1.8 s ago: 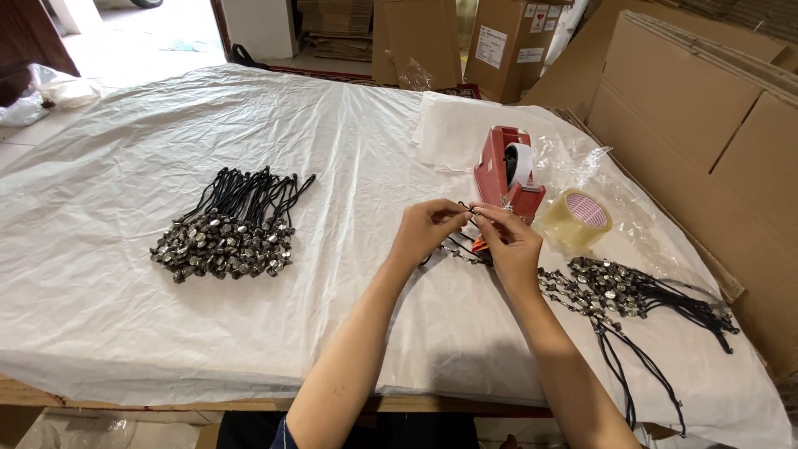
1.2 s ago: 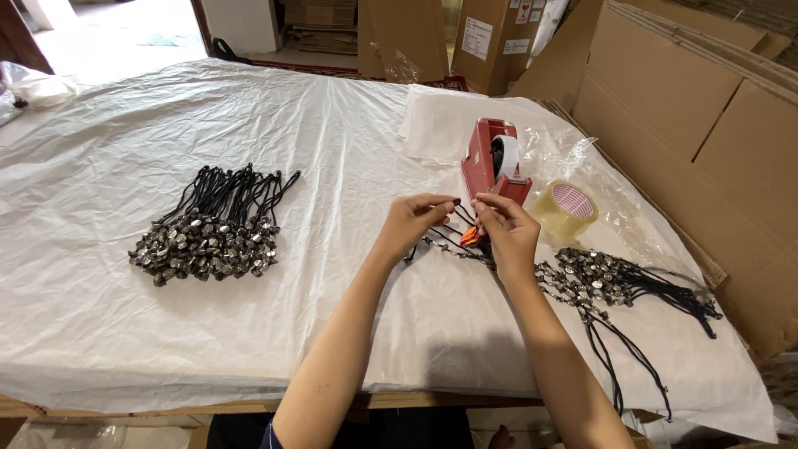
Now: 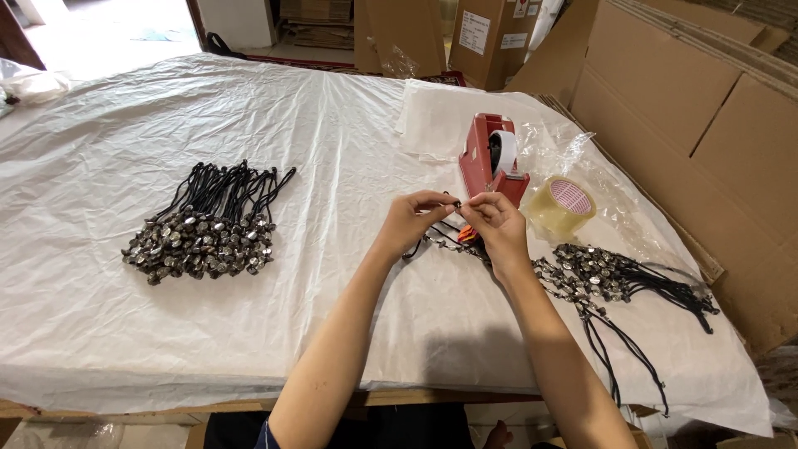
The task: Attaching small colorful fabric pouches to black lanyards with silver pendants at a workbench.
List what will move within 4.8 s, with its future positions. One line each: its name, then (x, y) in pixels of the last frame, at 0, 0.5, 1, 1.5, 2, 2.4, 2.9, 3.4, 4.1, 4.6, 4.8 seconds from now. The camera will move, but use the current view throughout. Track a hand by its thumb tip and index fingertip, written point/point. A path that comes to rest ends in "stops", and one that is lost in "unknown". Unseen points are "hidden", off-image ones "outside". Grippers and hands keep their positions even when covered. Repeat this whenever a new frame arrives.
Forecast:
right hand: (462, 208)/(472, 197) (454, 212)/(456, 201) (456, 212)/(456, 202) (456, 213)/(458, 205) (432, 235)/(429, 229) (461, 207)/(458, 201) (456, 210)/(460, 205) (462, 208)/(465, 202) (455, 213)/(463, 196) (460, 209)/(469, 193) (463, 208)/(473, 194)

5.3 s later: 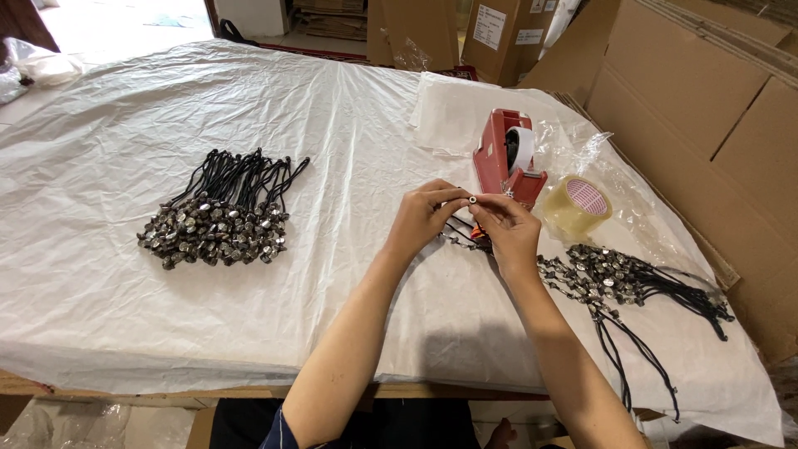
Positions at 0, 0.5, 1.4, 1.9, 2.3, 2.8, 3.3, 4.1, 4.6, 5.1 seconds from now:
black cord lanyard with silver beads: (451, 222) (453, 222) (487, 204) (490, 224) (492, 224) (481, 207) (473, 210) (236, 210) hidden hidden
left hand: (468, 202)/(470, 195) (470, 206)/(472, 198) (448, 222)/(444, 212) (458, 242)/(457, 223) (454, 240)/(462, 227) (441, 211)/(451, 206) (432, 217)/(438, 213) (233, 252)/(225, 244) (232, 252)/(224, 247) (228, 247)/(218, 245)
right hand: (472, 207)/(481, 195) (470, 204)/(476, 197) (581, 188)/(586, 191) (612, 204)/(616, 207) (616, 208)/(620, 211) (609, 201)/(613, 196) (595, 196)/(599, 195) (296, 103)/(290, 76) (356, 161)/(347, 150) (492, 248)/(474, 229)

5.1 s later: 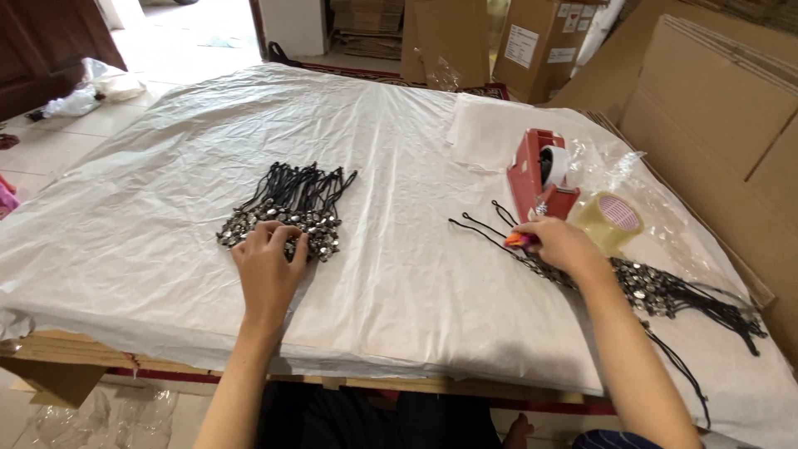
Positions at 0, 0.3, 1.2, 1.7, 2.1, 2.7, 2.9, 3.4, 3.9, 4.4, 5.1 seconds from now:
small colorful fabric pouch: (521, 241) (546, 208) (548, 207) (501, 250) (502, 256) (513, 239) (520, 241) (515, 232) (525, 228) (565, 211) (559, 213)
black cord lanyard with silver beads: (539, 267) (539, 267) (533, 247) (483, 206) (438, 231) (454, 208) (411, 204) (438, 204) (502, 241) (528, 215) (539, 222)
left hand: (306, 239)/(298, 237) (368, 241)/(366, 238) (502, 198)/(519, 191) (450, 185)/(457, 181) (412, 182)/(421, 160) (425, 168)/(421, 159) (363, 168)/(364, 165) (442, 173)/(437, 168) (491, 207)/(496, 183) (479, 235)/(487, 238) (499, 253)/(504, 262)
right hand: (533, 251)/(515, 233) (552, 216)/(552, 208) (568, 202)/(551, 193) (494, 264)/(496, 244) (493, 255)/(489, 257) (498, 240)/(499, 233) (506, 253)/(509, 236) (502, 241)/(497, 224) (531, 206)/(518, 212) (582, 192)/(566, 193) (575, 195)/(558, 191)

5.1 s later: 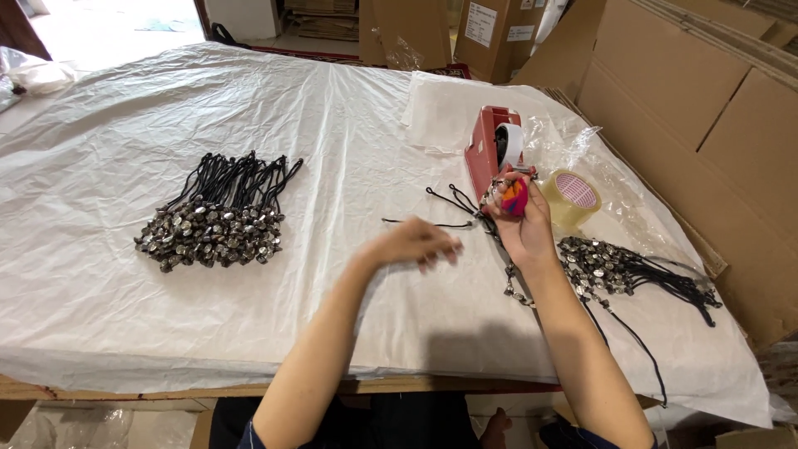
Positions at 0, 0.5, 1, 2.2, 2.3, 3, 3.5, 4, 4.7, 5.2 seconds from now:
small colorful fabric pouch: (512, 197) (468, 233) (464, 197) (468, 211) (462, 214) (455, 216) (465, 209) (515, 183) (468, 197) (457, 201)
black cord lanyard with silver beads: (487, 210) (419, 214) (418, 223) (425, 221) (429, 218) (434, 225) (431, 219) (423, 220) (431, 232) (428, 241)
left hand: (450, 246)/(455, 254) (390, 174)/(393, 167) (433, 197)/(433, 186) (427, 192)/(441, 178) (440, 210)/(446, 198) (447, 238)/(458, 196) (450, 225)/(449, 210) (438, 219)/(438, 216) (456, 234)/(455, 220) (445, 224)/(449, 214)
right hand: (526, 178)/(508, 175) (459, 214)/(449, 218) (460, 220)/(468, 183) (474, 207)/(479, 200) (468, 211)/(473, 203) (446, 233)/(455, 206) (460, 207)/(472, 195) (516, 182)/(528, 174) (474, 198)/(468, 185) (454, 213)/(462, 178)

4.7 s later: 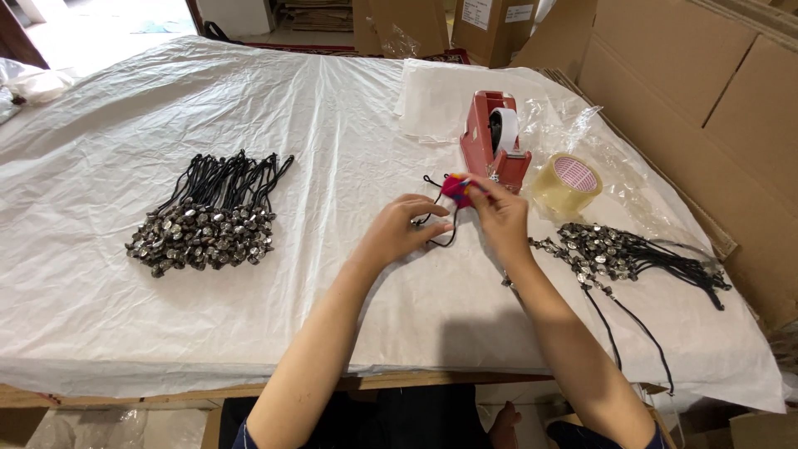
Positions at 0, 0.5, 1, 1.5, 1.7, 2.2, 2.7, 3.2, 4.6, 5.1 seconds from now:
small colorful fabric pouch: (459, 190) (448, 193) (447, 189) (479, 183) (438, 198) (419, 223) (423, 231) (442, 224) stops
black cord lanyard with silver beads: (423, 227) (420, 236) (412, 240) (403, 235) (397, 234) (390, 237) (400, 243) (424, 249) stops
left hand: (448, 228)/(447, 214) (437, 218)/(441, 207) (435, 208)/(433, 200) (425, 190)/(427, 182) (407, 177)/(407, 167) (403, 171)/(409, 167) (409, 172)/(410, 167) (386, 164)/(387, 163) unknown
right hand: (466, 189)/(459, 177) (446, 206)/(452, 170) (448, 204)/(448, 180) (481, 186)/(478, 170) (443, 205)/(427, 193) (434, 230)/(421, 206) (423, 223)/(415, 210) (439, 204)/(430, 207) stops

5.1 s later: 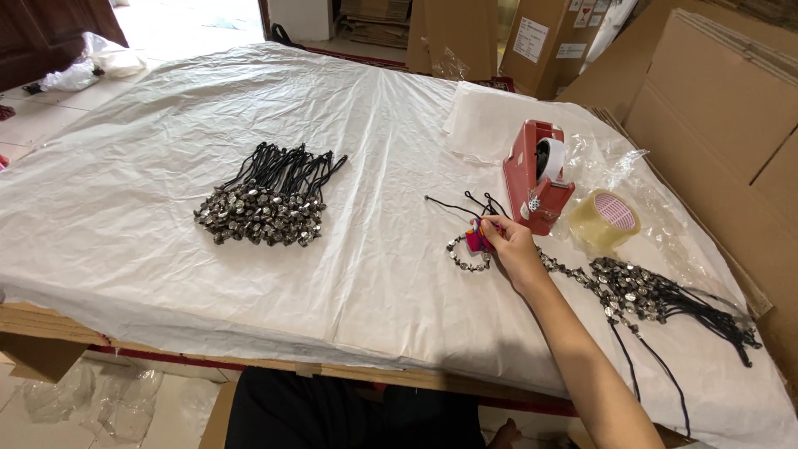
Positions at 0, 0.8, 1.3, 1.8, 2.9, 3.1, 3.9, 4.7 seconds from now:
small colorful fabric pouch: (478, 237) (499, 224) (481, 232) (493, 215) (474, 228) (478, 224) (472, 235) (477, 218)
right hand: (484, 219)/(477, 216) (507, 211)/(512, 208) (471, 228)/(480, 215) (505, 208)/(500, 202) (466, 224)/(468, 215) (481, 217)/(479, 214) (465, 229)/(466, 214) (474, 223)/(481, 191)

